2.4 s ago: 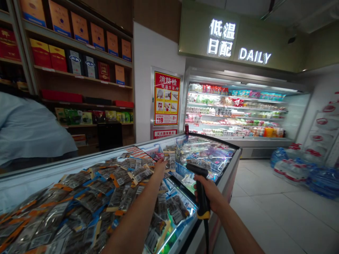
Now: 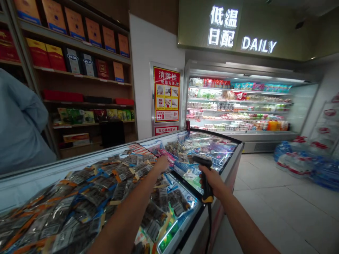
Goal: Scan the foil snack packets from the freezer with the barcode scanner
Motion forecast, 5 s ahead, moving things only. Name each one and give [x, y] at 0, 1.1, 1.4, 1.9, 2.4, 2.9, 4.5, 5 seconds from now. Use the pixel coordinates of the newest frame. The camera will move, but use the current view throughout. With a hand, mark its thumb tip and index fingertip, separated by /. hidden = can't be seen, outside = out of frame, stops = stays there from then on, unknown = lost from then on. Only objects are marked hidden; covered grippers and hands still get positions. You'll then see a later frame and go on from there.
black and yellow barcode scanner: [206, 177] [217, 181] [210, 180] [205, 182] [204, 183] [205, 183] [213, 173] [215, 172]
foil snack packet: [179, 202] [179, 166] [175, 156] [176, 151] [178, 151] [178, 151] hidden hidden
left hand: [168, 166]/[169, 166] [175, 164]/[173, 162] [172, 162]/[172, 157] [175, 155]/[174, 150] stops
right hand: [199, 166]/[201, 171] [210, 169]/[213, 176] [204, 166]/[204, 171] [198, 168]/[199, 174] [198, 168]/[198, 174] [198, 168]/[198, 174] [207, 163]/[209, 168] [209, 162]/[211, 167]

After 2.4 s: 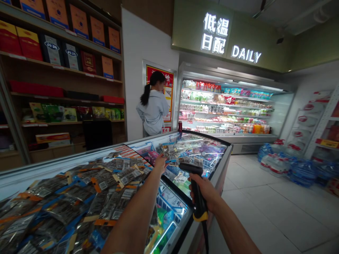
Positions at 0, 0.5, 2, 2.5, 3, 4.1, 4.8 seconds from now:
black and yellow barcode scanner: [196, 189] [196, 189] [205, 178] [206, 176] [198, 184] [199, 188] [193, 191]
foil snack packet: hidden hidden hidden hidden hidden [169, 177] [166, 156]
right hand: [190, 174]/[189, 180] [189, 174]/[189, 180] [199, 167]/[201, 172] [201, 165]/[202, 171] [191, 172]/[194, 178] [192, 176]/[195, 181] [187, 176]/[186, 183]

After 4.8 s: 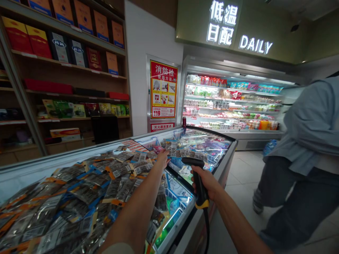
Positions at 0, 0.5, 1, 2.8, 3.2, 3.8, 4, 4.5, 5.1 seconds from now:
black and yellow barcode scanner: [198, 181] [197, 179] [197, 178] [206, 177] [206, 182] [204, 178] [204, 180] [204, 184] [205, 186]
foil snack packet: hidden hidden hidden hidden hidden [163, 175] [170, 162] [172, 150] [173, 149]
right hand: [192, 167]/[192, 173] [190, 165]/[190, 171] [190, 164]/[191, 169] [200, 165]/[201, 170] [198, 166]/[199, 172] [198, 167]/[200, 172] [197, 168]/[199, 173] [197, 169]/[197, 175] [197, 170]/[197, 177]

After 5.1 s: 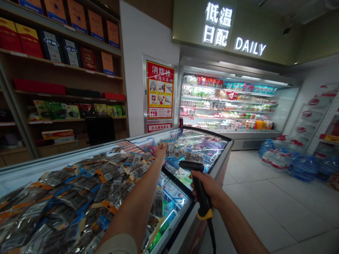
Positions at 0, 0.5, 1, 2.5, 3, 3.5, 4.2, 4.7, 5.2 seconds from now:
black and yellow barcode scanner: [199, 188] [198, 188] [197, 184] [203, 167] [209, 164] [200, 165] [197, 176] [196, 172] [200, 172]
foil snack packet: [157, 202] [157, 202] [157, 202] [157, 202] [157, 202] [157, 202] [157, 195] [158, 186] hidden
bunch of foil snack packets: [148, 229] [148, 229] [148, 229] [148, 229] [148, 229] [148, 229] [148, 229] [126, 206] [138, 175]
right hand: [191, 171]/[191, 178] [191, 171]/[191, 178] [192, 168]/[190, 173] [195, 152]/[194, 161] [203, 152]/[202, 158] [195, 154]/[196, 160] [191, 163]/[193, 170] [190, 158]/[190, 165] [195, 159]/[194, 165]

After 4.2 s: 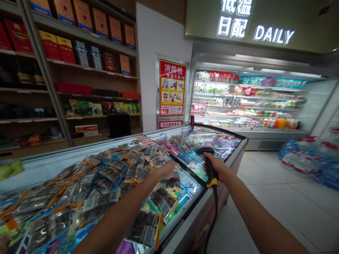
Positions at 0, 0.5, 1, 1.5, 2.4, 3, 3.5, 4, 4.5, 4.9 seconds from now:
black and yellow barcode scanner: [209, 166] [208, 162] [212, 163] [213, 162] [213, 164] [223, 166] [217, 167] [218, 164] [224, 163] [216, 165]
foil snack packet: [173, 179] [174, 171] hidden hidden hidden hidden hidden hidden hidden hidden
bunch of foil snack packets: [162, 201] [151, 181] [157, 162] [161, 161] [170, 160] stops
foil snack packet: hidden hidden hidden hidden [182, 140] [192, 148] [190, 147] [189, 146] [195, 144] [192, 150]
left hand: [176, 177]/[180, 167] [179, 219]/[182, 194] [172, 167]/[172, 161] [166, 149]/[163, 145] [177, 140]/[176, 136] [187, 152]/[185, 150] [190, 153]/[187, 150] [190, 154]/[187, 150] [195, 151]/[194, 151] unknown
right hand: [203, 154]/[205, 160] [203, 150]/[202, 156] [207, 151]/[206, 157] [208, 151]/[207, 156] [210, 152]/[207, 156] [221, 153]/[217, 157] [214, 153]/[210, 159] [215, 151]/[212, 156] [221, 152]/[219, 157] [212, 153]/[211, 158]

